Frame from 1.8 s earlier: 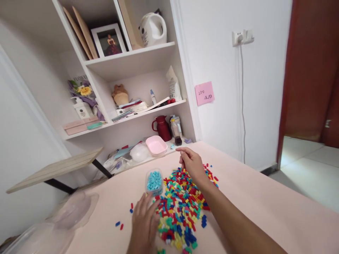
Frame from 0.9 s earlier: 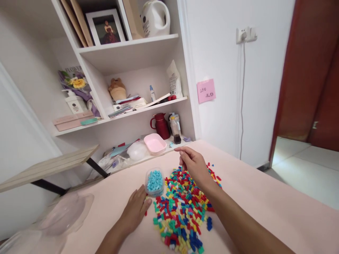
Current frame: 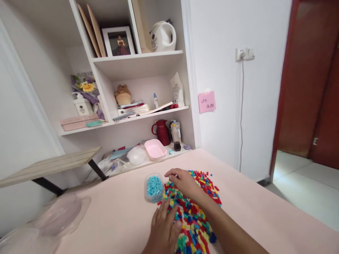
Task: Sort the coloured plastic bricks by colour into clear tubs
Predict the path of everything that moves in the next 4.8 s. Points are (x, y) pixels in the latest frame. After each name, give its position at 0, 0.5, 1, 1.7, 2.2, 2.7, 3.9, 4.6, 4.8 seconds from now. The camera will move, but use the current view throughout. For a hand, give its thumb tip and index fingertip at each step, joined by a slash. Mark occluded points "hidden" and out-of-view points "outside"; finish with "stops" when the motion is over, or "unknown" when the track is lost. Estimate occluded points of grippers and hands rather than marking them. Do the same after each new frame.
clear tub of light-blue bricks: (154, 187) (154, 187) (148, 199) (133, 218) (129, 223) (130, 222) (130, 224) (133, 219) (133, 219)
pile of mixed coloured bricks: (192, 208) (184, 209) stops
left hand: (177, 223)/(176, 208) (134, 229)/(141, 221) (110, 221)/(118, 215) (134, 235)/(122, 203) (130, 236)/(126, 206) (133, 235)/(128, 205) (130, 246)/(111, 205) (9, 249)/(12, 223) outside/(15, 237)
right hand: (171, 176)/(165, 177) (168, 179)/(164, 182) (150, 188)/(152, 192) (145, 224)/(140, 202) (130, 244)/(125, 215) (129, 225)/(124, 209) (169, 193)/(165, 183) (170, 190)/(167, 186) (171, 190)/(167, 187)

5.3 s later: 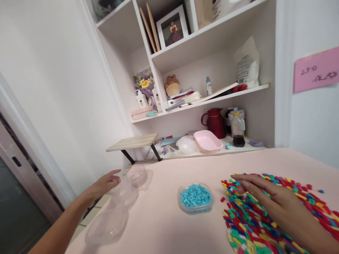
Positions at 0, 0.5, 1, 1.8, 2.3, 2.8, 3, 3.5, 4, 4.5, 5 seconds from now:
empty clear plastic tub: (123, 193) (123, 193) (125, 191) (128, 176) (169, 174) (239, 189) (238, 192) (231, 203) (245, 179) (248, 177) (249, 177)
clear plastic lid: hidden hidden hidden (126, 171) (167, 176) (225, 182) (222, 197) (219, 202) (179, 182) (191, 191) (196, 192)
left hand: (121, 179)/(121, 172) (111, 202)/(124, 169) (114, 191)/(129, 181) (118, 170)/(118, 173) (161, 178)/(159, 175) (238, 201)/(232, 193) (225, 185)/(221, 191) (251, 236)/(212, 171) (187, 171)/(188, 167) (196, 204)/(192, 175) (205, 217)/(204, 184)
right hand: (244, 185)/(233, 179) (243, 186)/(232, 180) (242, 190)/(230, 182) (241, 188)/(230, 183) (231, 198)/(221, 170) (247, 201)/(239, 162) (259, 203)/(240, 161) (252, 224)/(226, 172) (265, 181)/(251, 156) (266, 176)/(257, 155) (267, 175)/(258, 155)

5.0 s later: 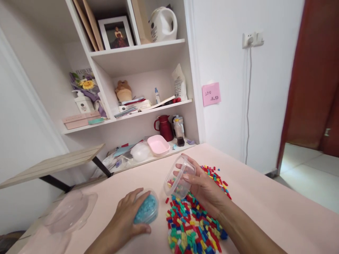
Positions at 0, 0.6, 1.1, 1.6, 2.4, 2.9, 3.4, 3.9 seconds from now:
empty clear plastic tub: (179, 177) (178, 180) (171, 189) (167, 202) outside outside stops
left hand: (149, 233)/(150, 194) (146, 227)/(153, 197) (138, 240)/(138, 196) (175, 235)/(165, 234) outside/(99, 224) (123, 202)/(119, 196) (128, 208)/(129, 199) (124, 204)/(129, 200)
right hand: (184, 175)/(183, 157) (181, 177)/(181, 159) (180, 192)/(174, 162) (171, 224)/(166, 177) (171, 187)/(168, 175) (158, 186)/(158, 177) (144, 190)/(140, 190) (148, 191)/(141, 190)

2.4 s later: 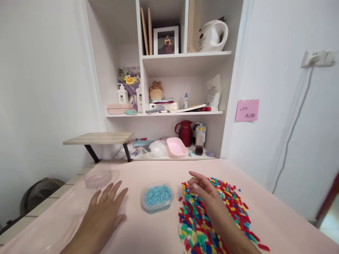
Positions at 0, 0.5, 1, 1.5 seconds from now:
empty clear plastic tub: (77, 229) (109, 213) stops
left hand: (119, 210)/(126, 192) (145, 183)/(140, 177) (146, 189)/(146, 183) (146, 185)/(148, 183)
right hand: (194, 184)/(191, 174) (179, 179)/(177, 173) (162, 180)/(158, 179) (166, 182)/(159, 179)

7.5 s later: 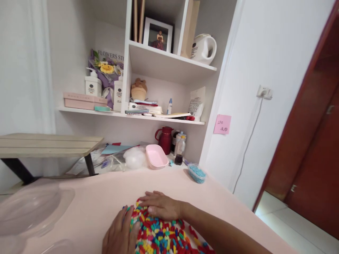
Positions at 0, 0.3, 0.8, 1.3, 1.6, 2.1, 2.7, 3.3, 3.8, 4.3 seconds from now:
pile of mixed coloured bricks: (158, 231) (168, 246) outside outside outside outside outside (143, 251) outside outside
left hand: (131, 230)/(133, 212) (128, 221)/(129, 206) (132, 216)/(133, 209) (133, 222)/(136, 212) (129, 221)/(134, 212) (124, 215)/(134, 215) (125, 215)/(134, 216) (126, 216)/(132, 214) (127, 217)/(131, 211) (136, 220)/(146, 216)
right hand: (147, 213)/(138, 206) (180, 194)/(163, 201) outside/(220, 234) outside/(174, 235) outside/(144, 237) outside outside (179, 192)/(178, 183) (154, 212)/(143, 199) (183, 219)/(173, 204)

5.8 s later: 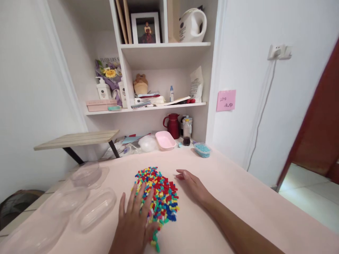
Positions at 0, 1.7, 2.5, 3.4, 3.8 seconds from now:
pile of mixed coloured bricks: (156, 198) (138, 197) (143, 204) (145, 207) (139, 210)
right hand: (185, 173)/(178, 172) (142, 179)/(133, 187) (153, 180)/(152, 174) (165, 179)/(163, 172) (179, 167)/(177, 170)

